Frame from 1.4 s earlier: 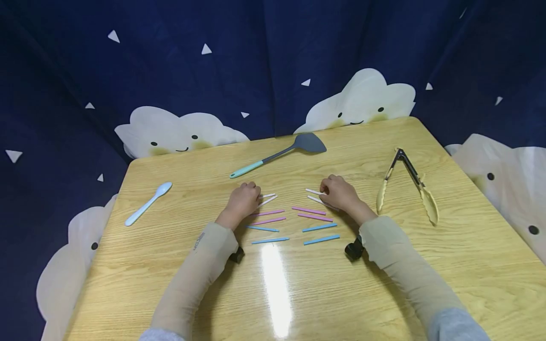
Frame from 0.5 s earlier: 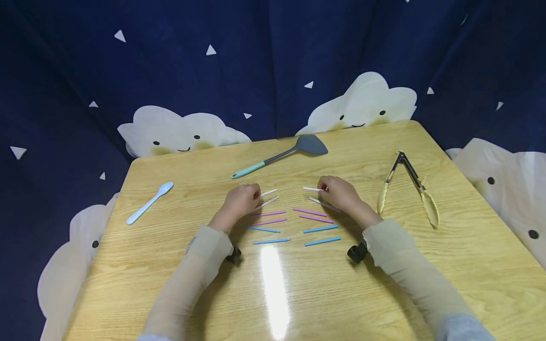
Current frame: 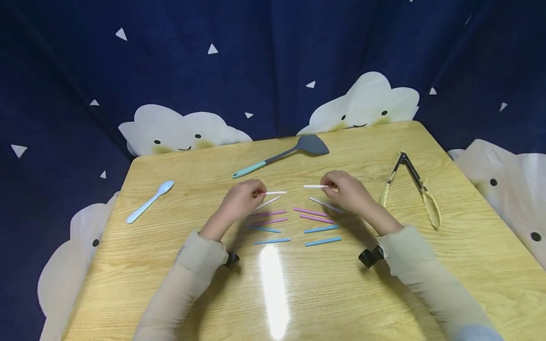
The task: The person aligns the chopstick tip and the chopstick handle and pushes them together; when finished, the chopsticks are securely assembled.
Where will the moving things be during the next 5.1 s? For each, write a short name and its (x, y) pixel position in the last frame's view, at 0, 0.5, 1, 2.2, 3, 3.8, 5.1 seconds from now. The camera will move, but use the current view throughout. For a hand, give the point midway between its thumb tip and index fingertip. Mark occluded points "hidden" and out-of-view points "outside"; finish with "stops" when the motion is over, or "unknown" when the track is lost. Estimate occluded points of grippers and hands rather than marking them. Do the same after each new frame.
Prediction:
white chopstick tip: (270, 193) (276, 191) (277, 191) (280, 192) (282, 193) (279, 195) (226, 209)
white chopstick handle: (321, 187) (316, 186) (314, 186) (310, 186) (309, 188) (305, 189) (253, 193)
left hand: (268, 194) (273, 193) (275, 193) (280, 193) (281, 195) (279, 196) (223, 214)
right hand: (324, 187) (321, 187) (318, 186) (316, 186) (315, 187) (311, 190) (319, 190)

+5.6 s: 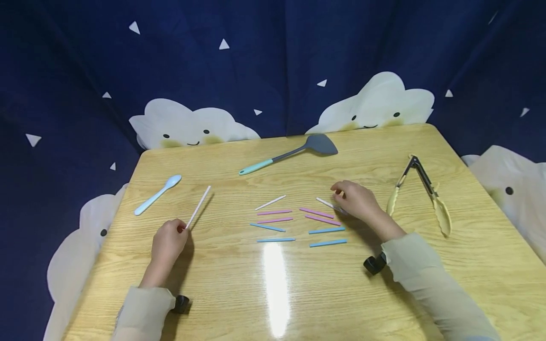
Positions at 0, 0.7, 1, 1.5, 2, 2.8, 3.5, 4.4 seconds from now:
white chopstick tip: (190, 223) (178, 234) (177, 236) (175, 241) stops
white chopstick handle: (204, 198) (187, 207) stops
white chopstick tip: (270, 203) (270, 203) (270, 203) (270, 203) (270, 203) (275, 198) (277, 193) (277, 191)
white chopstick handle: (329, 205) (329, 205) (329, 205) (329, 205) (326, 203) (327, 203) (324, 192) (317, 188)
left hand: (188, 229) (177, 238) (184, 226) (247, 202) (274, 203) (274, 200) (276, 193) (276, 187)
right hand: (334, 193) (335, 195) (334, 196) (333, 199) (331, 203) (332, 206) (327, 192) (316, 188)

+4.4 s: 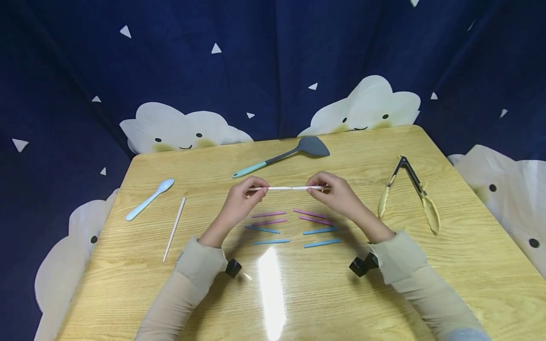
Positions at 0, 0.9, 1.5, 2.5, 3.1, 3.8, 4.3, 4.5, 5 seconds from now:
white chopstick tip: (273, 189) (274, 189) (276, 190) (276, 192) (263, 201) (198, 215) (178, 234) (180, 237) (178, 239)
white chopstick handle: (311, 188) (310, 188) (310, 188) (310, 187) (291, 195) (215, 190) (187, 206) (188, 212) (186, 212)
left hand: (270, 188) (271, 190) (275, 192) (277, 193) (264, 204) (199, 221) (179, 239) (180, 243) (178, 244)
right hand: (310, 189) (308, 189) (309, 189) (312, 189) (306, 187) (316, 203) (315, 211) stops

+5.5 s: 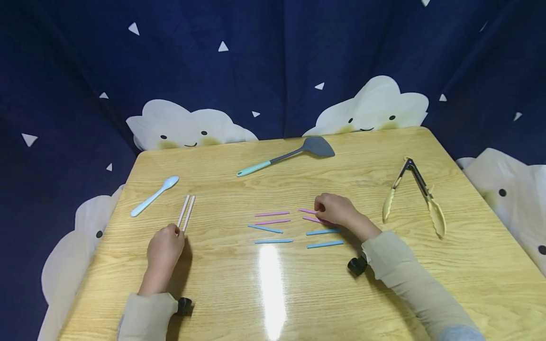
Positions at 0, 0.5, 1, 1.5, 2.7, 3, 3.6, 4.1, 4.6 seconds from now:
pink chopstick tip: (272, 214) (272, 214) (272, 214) (278, 213) (275, 190) (274, 190) (279, 189) stops
pink chopstick handle: (312, 212) (318, 205) (321, 200) (322, 196) (319, 188) stops
left hand: (182, 233) (223, 217) (267, 214) (274, 214) (274, 191) (276, 190) stops
right hand: (319, 214) (323, 209) (328, 202) (327, 198) (324, 189) stops

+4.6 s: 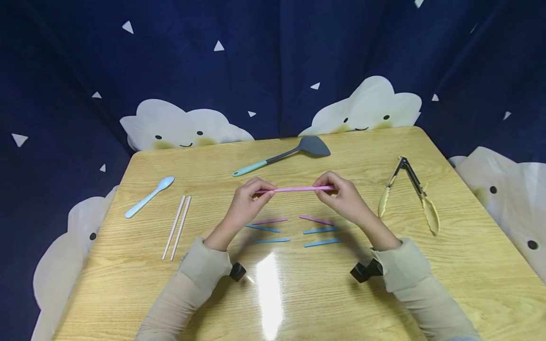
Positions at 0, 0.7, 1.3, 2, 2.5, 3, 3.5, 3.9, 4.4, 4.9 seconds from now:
pink chopstick tip: (278, 190) (277, 190) (278, 193) (279, 198) (246, 199) (204, 213) (185, 226) (186, 230) (186, 234) (185, 239)
pink chopstick handle: (314, 189) (313, 188) (314, 190) (316, 192) (274, 182) (219, 190) (195, 202) (194, 205) stops
left hand: (277, 191) (277, 191) (278, 194) (278, 201) (242, 203) (203, 219) (185, 230) (187, 236) (191, 230) (239, 218)
right hand: (317, 189) (317, 188) (317, 191) (317, 193) (322, 186) (317, 195) (317, 200) (315, 211) (313, 220) (317, 215)

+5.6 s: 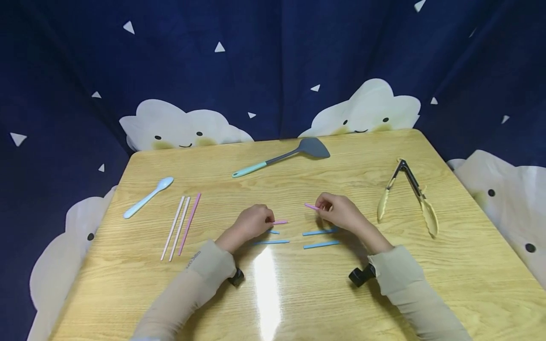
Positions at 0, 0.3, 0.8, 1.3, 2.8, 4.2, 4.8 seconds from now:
pink chopstick tip: (275, 223) (275, 222) (274, 203) (277, 193) (282, 192) stops
pink chopstick handle: (318, 209) (318, 207) (321, 201) (320, 194) (314, 191) (311, 191) (311, 188)
left hand: (275, 225) (274, 221) (275, 204) (278, 193) (281, 192) stops
right hand: (319, 210) (319, 207) (320, 201) (319, 195) (317, 192) stops

